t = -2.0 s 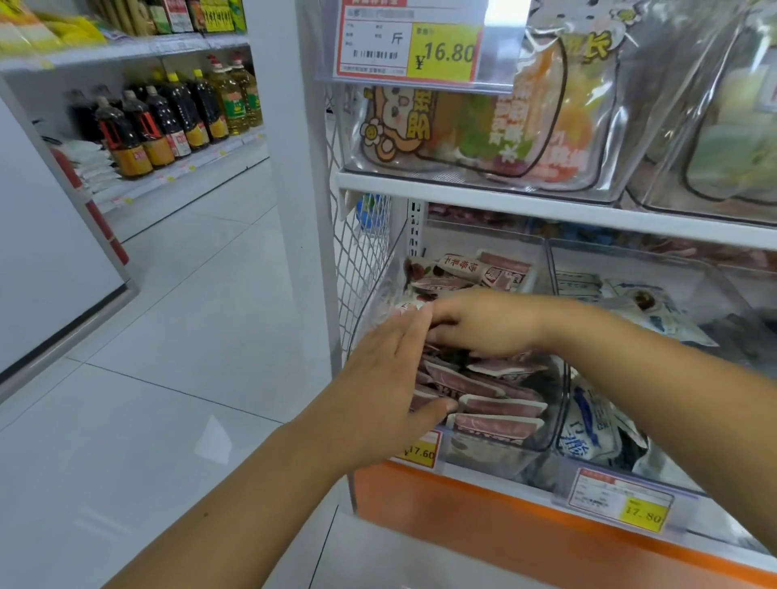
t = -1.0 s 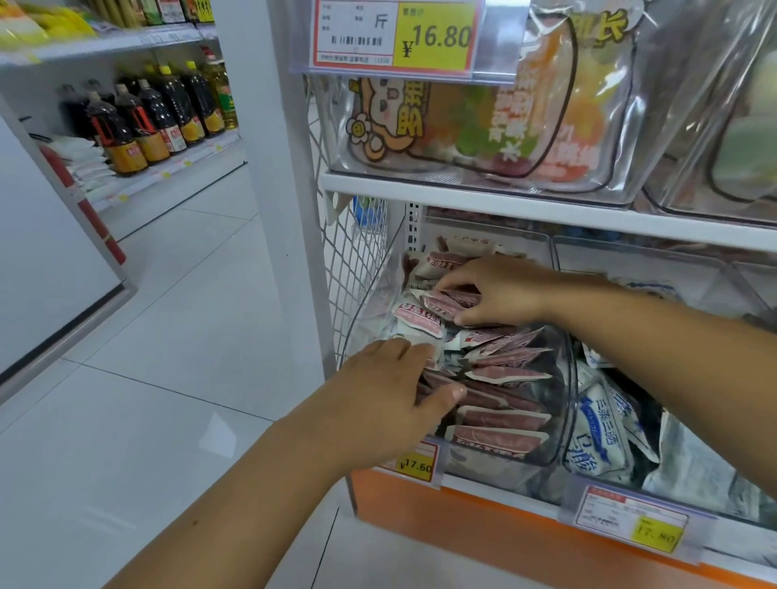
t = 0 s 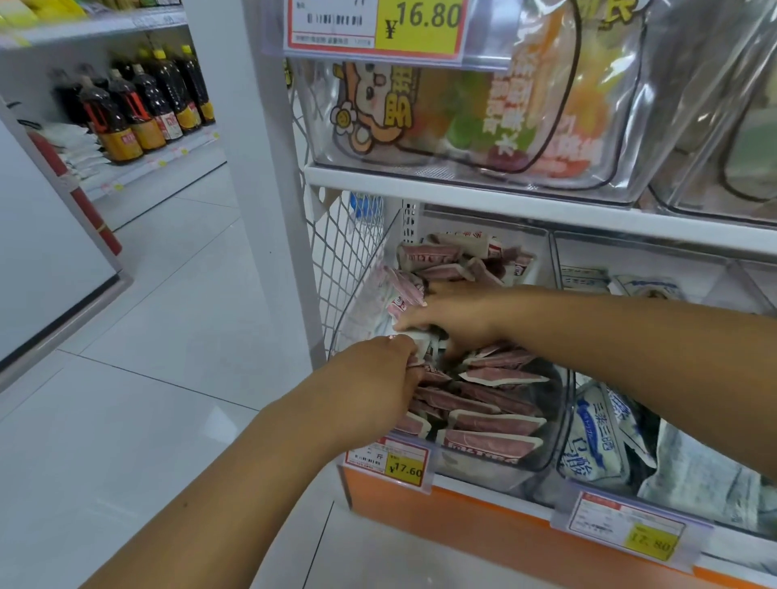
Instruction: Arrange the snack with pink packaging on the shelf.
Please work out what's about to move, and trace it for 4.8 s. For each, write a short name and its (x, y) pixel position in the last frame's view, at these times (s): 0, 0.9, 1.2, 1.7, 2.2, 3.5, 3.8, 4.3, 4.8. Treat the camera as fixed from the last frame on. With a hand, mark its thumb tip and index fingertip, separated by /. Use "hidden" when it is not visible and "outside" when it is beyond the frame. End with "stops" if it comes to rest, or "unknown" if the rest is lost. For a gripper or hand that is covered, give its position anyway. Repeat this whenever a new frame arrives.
pink and white snack packet: (404, 293) (397, 314) (399, 315) (398, 316) (410, 304) (399, 325) (398, 329) (398, 329) hidden
pink and white snack packet: hidden (400, 269) (400, 269) (400, 269) (400, 269) (400, 269) (381, 301) (383, 296) hidden
left hand: (425, 359)/(417, 359) (429, 370)/(445, 363) (431, 376)/(442, 369) (433, 389)/(441, 366) (435, 388)/(444, 369) (423, 375)/(424, 324) (428, 380)/(421, 328) (430, 364)/(421, 307) (439, 325)/(427, 269)
right hand: (440, 353)/(394, 327) (438, 364)/(390, 335) (431, 347)/(398, 335) (432, 343)/(429, 334) (433, 275)/(433, 286) (431, 317)/(407, 320) (401, 279)/(418, 287) (423, 295)/(426, 282) (447, 242)/(430, 254)

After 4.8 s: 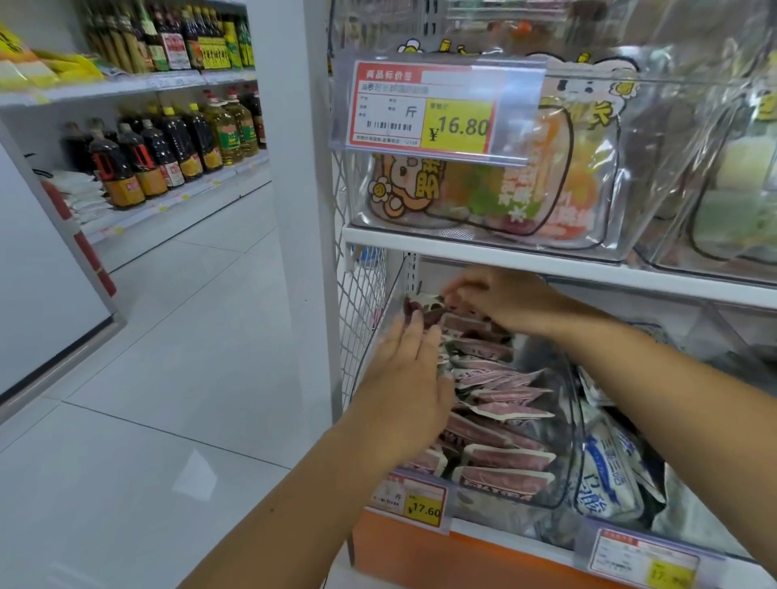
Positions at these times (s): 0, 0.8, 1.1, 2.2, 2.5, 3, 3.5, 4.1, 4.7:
pink and white snack packet: hidden hidden hidden (486, 383) (501, 339) (418, 359) (413, 349) hidden hidden
left hand: (450, 366)/(436, 313) (451, 372)/(438, 340) (452, 372)/(440, 333) (469, 396)/(467, 327) (454, 403)/(450, 330) (442, 439)/(456, 392) (442, 403)/(435, 333) (460, 358)/(457, 312) (448, 361)/(452, 327)
right hand: (453, 288)/(438, 298) (422, 285)/(437, 299) (431, 309)/(426, 304) (502, 390)/(507, 314) (512, 347)/(511, 336) (425, 358)/(417, 331) (432, 368)/(423, 367) (466, 306)/(471, 315) (448, 279)/(468, 304)

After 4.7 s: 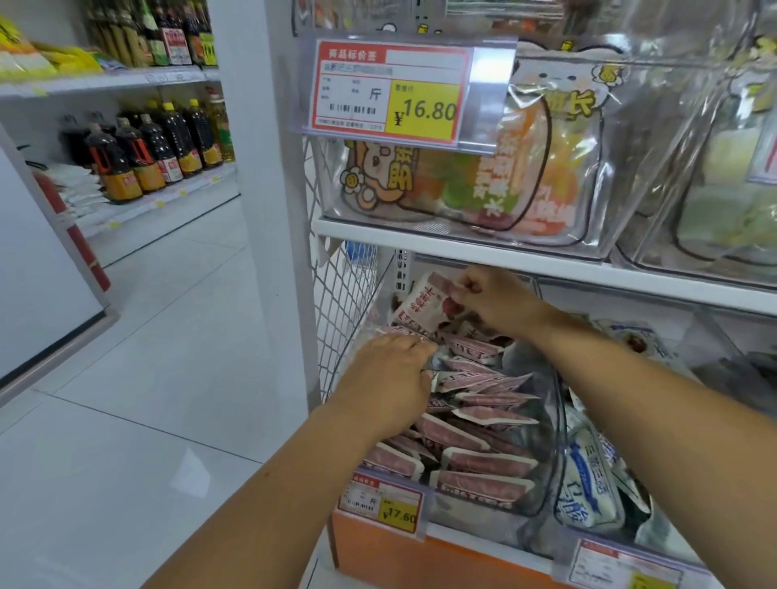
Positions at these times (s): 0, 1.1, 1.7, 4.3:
pink and white snack packet: (429, 306) (442, 335) (408, 354) hidden
left hand: (432, 362)/(438, 327) (436, 348)/(439, 299) (403, 430)/(415, 404) (451, 340)/(423, 264)
right hand: (435, 277)/(455, 303) (453, 337)/(446, 314) (424, 359)/(425, 341) (446, 271)/(452, 293)

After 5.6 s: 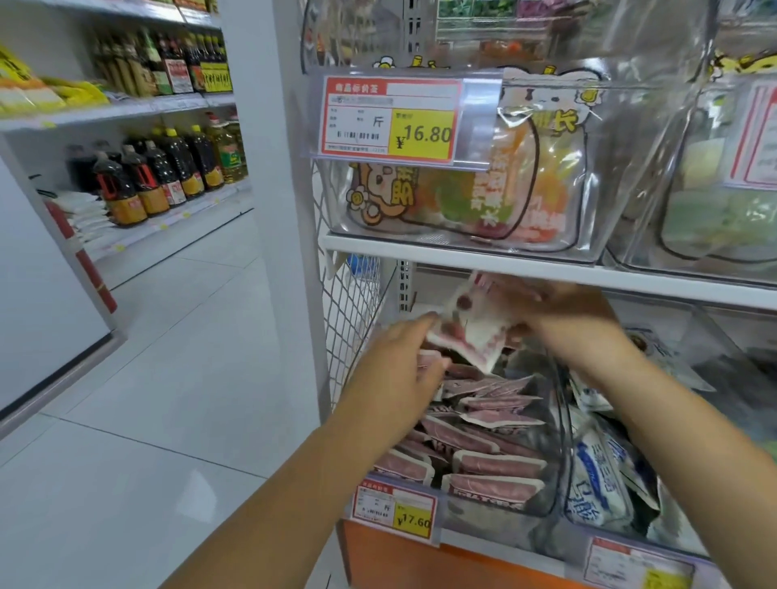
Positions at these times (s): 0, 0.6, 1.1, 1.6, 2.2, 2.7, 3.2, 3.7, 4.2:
pink and white snack packet: (481, 319) (425, 313) stops
pink and white snack packet: hidden hidden (477, 317) (481, 311) (491, 351) (488, 337) (501, 345) (508, 334) (510, 332)
left hand: (448, 357)/(444, 311) (446, 357)/(446, 315) (447, 342)/(443, 310) (469, 335)/(437, 274) (483, 381)/(485, 320) (473, 353)/(477, 330) (458, 392)/(459, 354) (461, 358)/(455, 352) (453, 333)/(450, 333)
right hand: (488, 288)/(490, 291) (449, 296)/(451, 298) (471, 297)/(473, 312) (507, 275)/(499, 299) (507, 337)/(512, 297) (506, 342)/(504, 318) (507, 331)/(506, 331) (508, 333)/(502, 320) (513, 327)/(503, 306)

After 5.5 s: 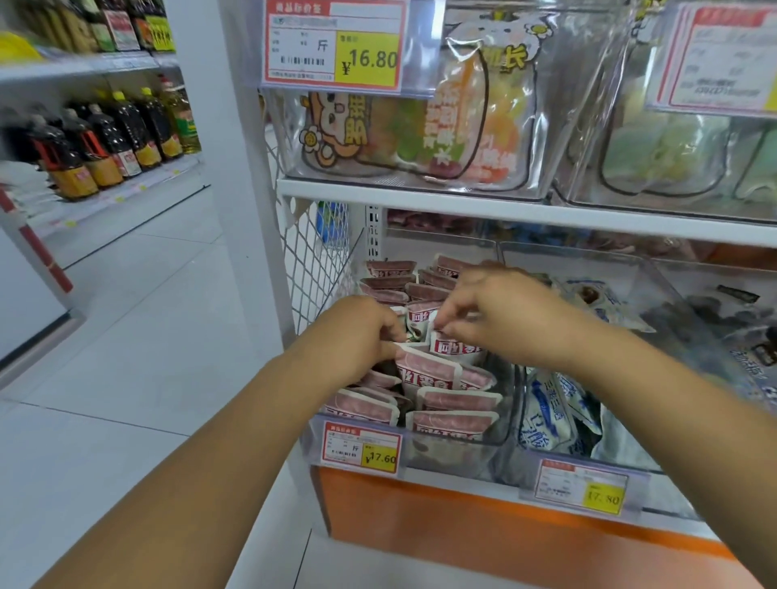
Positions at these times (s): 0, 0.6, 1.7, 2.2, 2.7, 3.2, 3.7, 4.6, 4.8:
pink and white snack packet: (424, 316) (424, 316) (424, 316) (424, 316) (424, 316) (424, 316) (424, 316) (449, 311) (450, 318)
pink and white snack packet: (427, 368) (454, 363) (443, 370) (461, 387) (457, 375) (466, 378) (454, 368) stops
left hand: (404, 351)/(406, 335) (363, 337)/(392, 331) (446, 396)/(435, 339) (432, 396)/(435, 333) (446, 393)/(462, 356) (440, 373)/(448, 357) (418, 361)/(423, 357) (435, 339)/(442, 308) (434, 323)/(432, 299)
right hand: (436, 330)/(430, 322) (447, 354)/(452, 341) (459, 375)/(468, 364) (463, 381)/(493, 376) (464, 365)/(477, 370) (458, 358)/(453, 358) (463, 354)/(455, 355) (452, 290)/(457, 292) (461, 317)/(457, 305)

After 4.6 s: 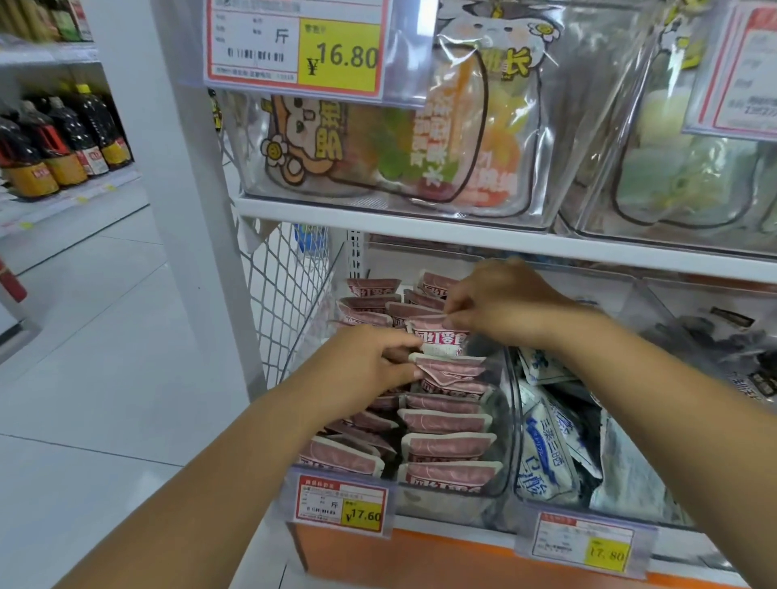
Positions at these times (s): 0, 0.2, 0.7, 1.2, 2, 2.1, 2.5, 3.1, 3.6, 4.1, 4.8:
pink and white snack packet: (425, 300) (425, 300) (425, 300) (431, 305) (436, 306) (452, 310) (456, 316) (434, 297) (448, 303) (443, 323) hidden
left hand: (422, 370)/(430, 333) (421, 352)/(418, 324) (399, 318)/(407, 312) (417, 320)/(422, 312) (434, 341)/(416, 301) (435, 346)/(412, 296) (437, 353)/(423, 299) (434, 328)/(424, 290) (425, 326)/(412, 284) (422, 321)/(427, 301) (319, 477)/(330, 442)
right hand: (440, 314)/(446, 315) (450, 344)/(445, 329) (442, 314)/(449, 319) (446, 308)/(442, 299) (451, 324)/(453, 321) (468, 287)/(457, 290) (457, 301)/(452, 305) (422, 319)/(431, 318) (461, 285)/(463, 305) (432, 316)/(461, 328) (360, 382)/(359, 375)

